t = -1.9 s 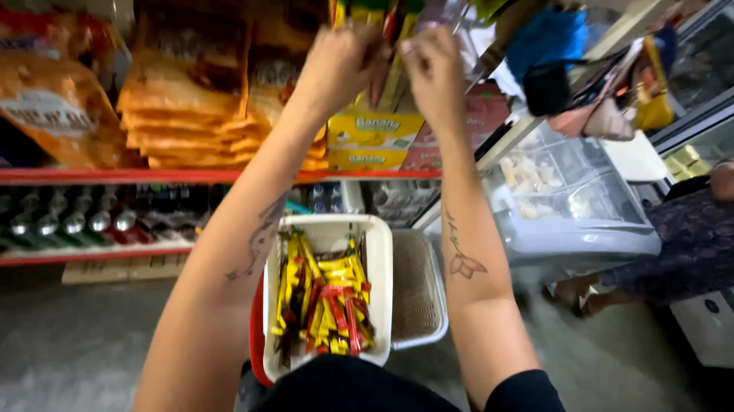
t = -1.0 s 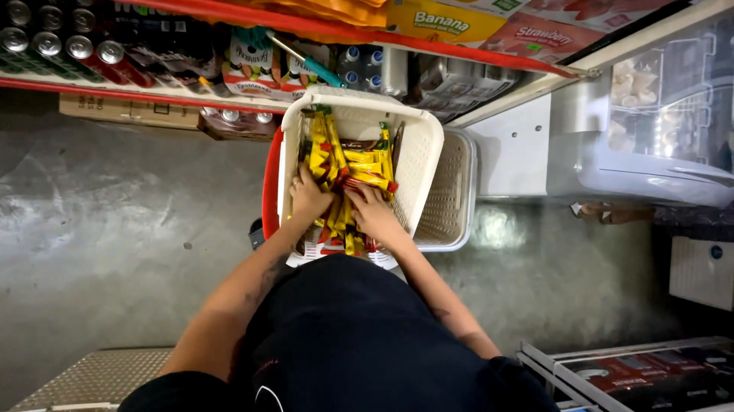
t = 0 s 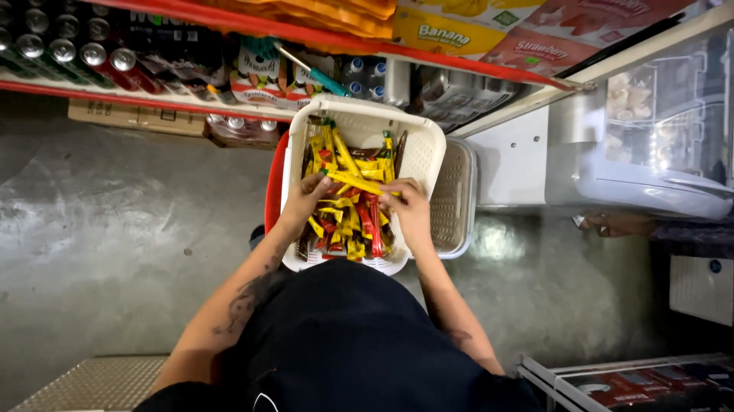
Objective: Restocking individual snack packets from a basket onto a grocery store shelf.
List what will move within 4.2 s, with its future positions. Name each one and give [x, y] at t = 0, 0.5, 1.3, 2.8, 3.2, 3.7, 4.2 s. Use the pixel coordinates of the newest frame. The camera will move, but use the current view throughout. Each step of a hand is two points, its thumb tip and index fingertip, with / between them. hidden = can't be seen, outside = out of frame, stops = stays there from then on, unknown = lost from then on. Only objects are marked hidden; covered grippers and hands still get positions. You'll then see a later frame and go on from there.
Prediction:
yellow stick packet with green tip: [357, 182] [353, 179] outside hidden hidden hidden hidden
yellow stick packet with green tip: hidden hidden hidden hidden [337, 207] [330, 205] [351, 184]
left hand: [325, 180]/[328, 178] [342, 166]/[344, 166] outside unknown
right hand: [383, 198]/[382, 190] [369, 206]/[374, 186] outside [553, 7]/outside [353, 199]/[352, 191] [342, 207]/[348, 199] [386, 192]/[387, 192]

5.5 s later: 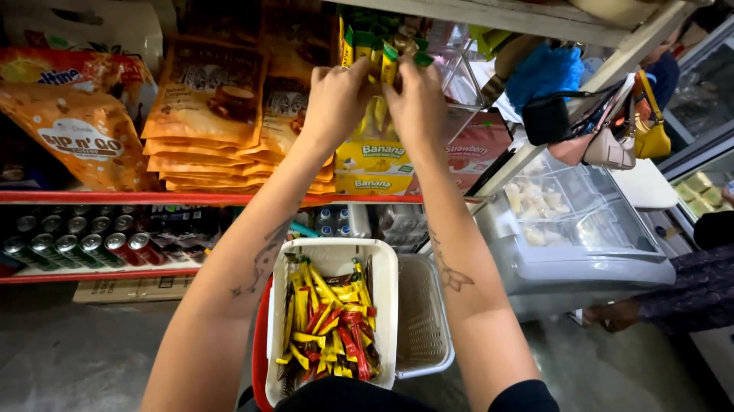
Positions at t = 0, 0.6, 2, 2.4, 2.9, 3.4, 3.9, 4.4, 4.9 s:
yellow stick packet with green tip: hidden hidden hidden hidden [320, 334] [331, 314] [348, 295] [432, 150] [400, 67]
left hand: [374, 84]/[371, 73] [390, 79]/[380, 76] unknown
right hand: [385, 85]/[404, 54] [395, 69]/[405, 55] [428, 168]/[433, 167] [336, 334]/[332, 327] [335, 335]/[338, 333] [352, 334]/[347, 329] [340, 319]/[345, 311] [407, 154]/[422, 147] [389, 75]/[406, 69]

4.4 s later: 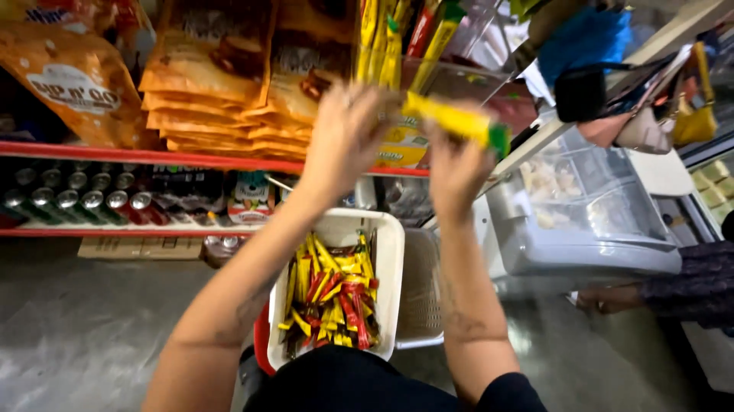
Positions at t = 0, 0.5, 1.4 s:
yellow stick packet with green tip: [454, 120] [422, 22] [401, 28]
left hand: [389, 127]/[401, 98] [389, 37]/[405, 16] [394, 21]/[385, 15]
right hand: [425, 124]/[442, 116] [409, 30]/[428, 24] [402, 32]/[416, 29]

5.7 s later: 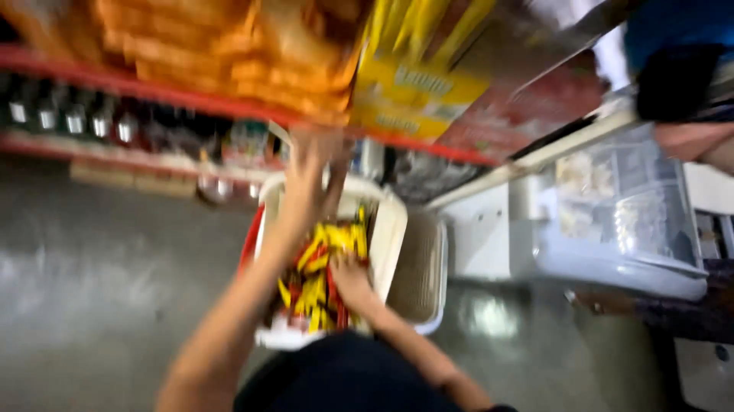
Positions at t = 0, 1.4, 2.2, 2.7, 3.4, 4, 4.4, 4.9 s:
red stick packet: hidden [411, 168] outside outside outside hidden hidden hidden
left hand: [340, 165]/[344, 147] [392, 181]/[404, 154] outside outside outside [341, 177]/[336, 169] [299, 267]/[293, 248] [306, 259]/[307, 251]
right hand: [341, 275]/[336, 259] [398, 168]/[400, 150] outside outside outside [359, 175]/[362, 168] [326, 275]/[331, 255] [331, 267]/[338, 263]

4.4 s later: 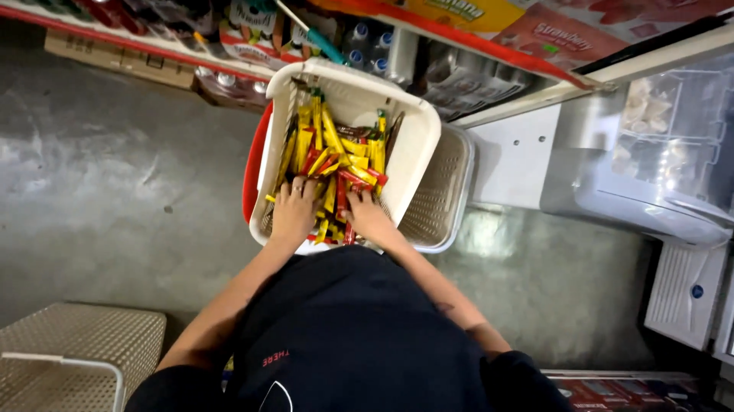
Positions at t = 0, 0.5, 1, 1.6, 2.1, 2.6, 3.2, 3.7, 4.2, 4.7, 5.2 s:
red stick packet: [341, 197] [342, 193] [359, 176] [556, 81] outside outside hidden hidden hidden hidden hidden
left hand: [317, 203]/[311, 183] [325, 196]/[327, 188] [360, 172]/[356, 166] [488, 91]/[511, 35] unknown
right hand: [343, 214]/[349, 194] [349, 207]/[356, 202] [370, 192]/[360, 188] [498, 88]/[520, 73] outside outside outside outside outside [345, 205]/[344, 198] [347, 207]/[342, 202]

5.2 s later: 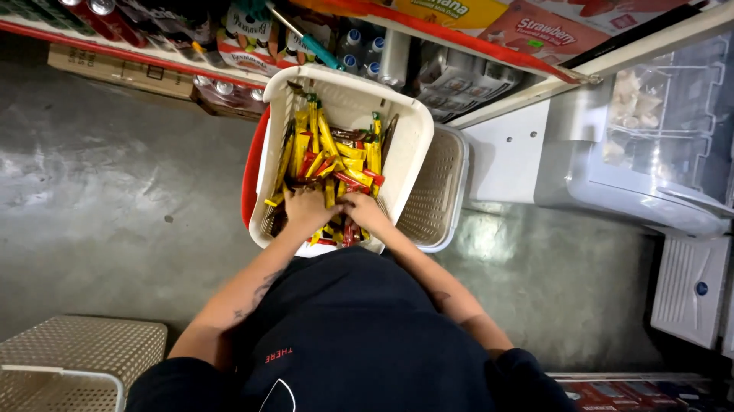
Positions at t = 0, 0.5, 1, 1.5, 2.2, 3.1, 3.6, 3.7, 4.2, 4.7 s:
yellow stick packet with green tip: [330, 195] [335, 206] [358, 162] [397, 141] outside outside outside outside hidden hidden
left hand: [338, 208]/[318, 196] [316, 232]/[307, 226] [344, 177]/[351, 164] [381, 155]/[388, 155] outside outside outside outside [320, 151]/[303, 131] [307, 203]/[297, 194]
right hand: [344, 207]/[339, 202] [351, 185]/[347, 181] [359, 169]/[358, 159] [406, 148]/[402, 140] unknown

